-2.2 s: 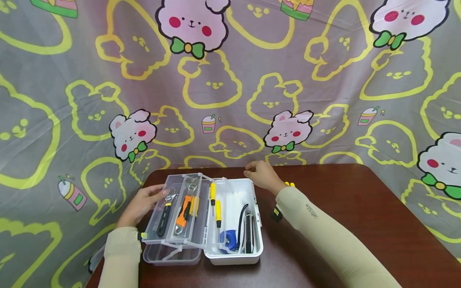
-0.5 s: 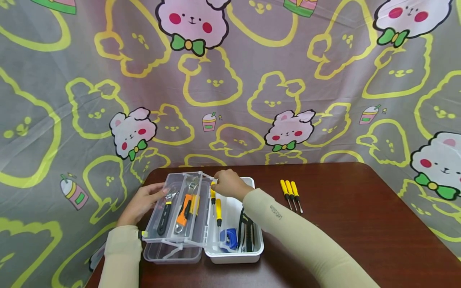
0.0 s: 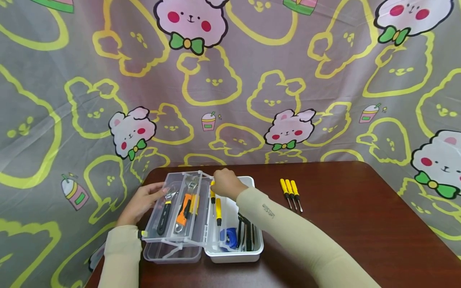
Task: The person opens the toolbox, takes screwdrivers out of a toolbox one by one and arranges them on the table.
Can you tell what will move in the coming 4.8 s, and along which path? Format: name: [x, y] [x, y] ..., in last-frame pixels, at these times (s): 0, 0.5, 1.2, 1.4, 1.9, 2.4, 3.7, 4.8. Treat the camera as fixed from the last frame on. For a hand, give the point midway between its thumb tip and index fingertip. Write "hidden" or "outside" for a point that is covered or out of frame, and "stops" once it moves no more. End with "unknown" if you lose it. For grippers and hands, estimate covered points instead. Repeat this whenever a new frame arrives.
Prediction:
yellow-handled screwdriver: [212, 196] [212, 199] [213, 197] [213, 196] [214, 187] [214, 183] [231, 176] [254, 173]
right hand: [215, 188] [212, 192] [211, 186] [210, 182] [209, 172] [212, 165] [229, 159] [252, 157]

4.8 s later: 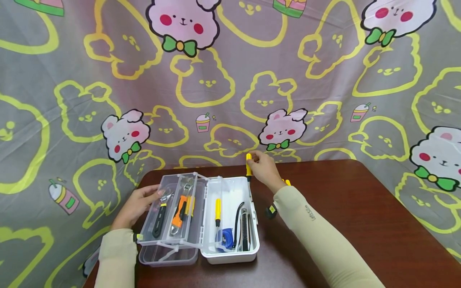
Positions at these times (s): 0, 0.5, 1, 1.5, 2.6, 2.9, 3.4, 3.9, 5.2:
yellow-handled screwdriver: [249, 173] [260, 172] [270, 171] [281, 172] [295, 180] [296, 183] [297, 186] [296, 188] [296, 191]
right hand: [247, 157] [258, 156] [270, 156] [280, 158] [293, 166] [294, 168] [294, 172] [294, 176] [293, 181]

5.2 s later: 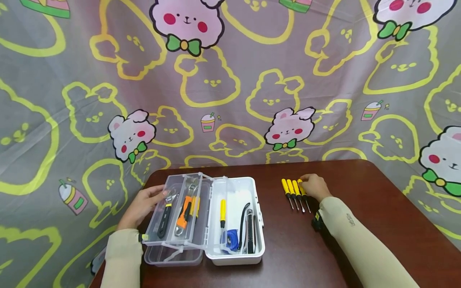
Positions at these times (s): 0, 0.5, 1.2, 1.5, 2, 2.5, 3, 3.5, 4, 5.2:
right hand: [300, 182] [300, 182] [302, 183] [302, 183] [296, 178] [284, 174] [270, 173] [257, 172] [246, 168] [212, 180]

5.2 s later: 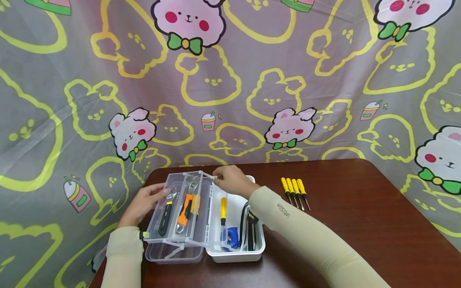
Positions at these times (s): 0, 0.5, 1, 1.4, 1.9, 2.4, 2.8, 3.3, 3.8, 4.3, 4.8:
yellow-handled screwdriver: [197, 210] [197, 210] [197, 210] [196, 211] [201, 212] [203, 211] [210, 206] [213, 200] [209, 190] [211, 183] [219, 179]
right hand: [213, 179] [203, 189] [199, 197] [199, 203] [201, 202] [205, 203] [210, 197] [209, 194] [203, 176] [206, 169] [213, 165]

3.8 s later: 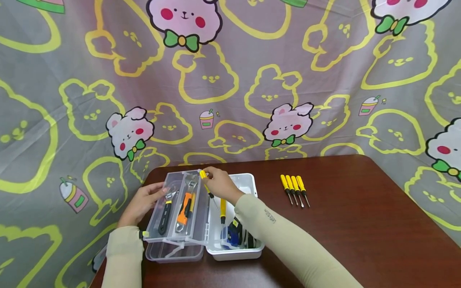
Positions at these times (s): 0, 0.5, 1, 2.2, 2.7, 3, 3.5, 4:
yellow-handled screwdriver: [208, 188] [210, 182] [217, 177] [242, 175] [253, 174] [259, 174] [268, 174] [276, 173]
right hand: [201, 174] [204, 167] [211, 163] [236, 160] [247, 159] [253, 159] [262, 158] [271, 159]

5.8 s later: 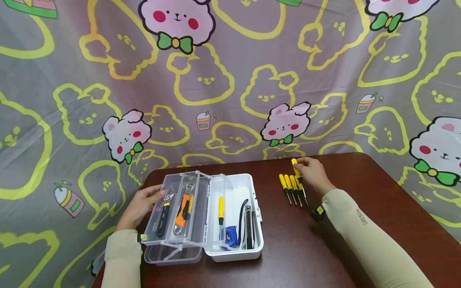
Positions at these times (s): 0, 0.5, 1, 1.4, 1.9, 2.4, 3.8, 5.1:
yellow-handled screwdriver: [299, 176] [303, 178] [305, 179] [305, 182] [307, 183] [307, 185] stops
right hand: [295, 163] [298, 164] [301, 166] [302, 169] [303, 172] [304, 174] [305, 179] [305, 180]

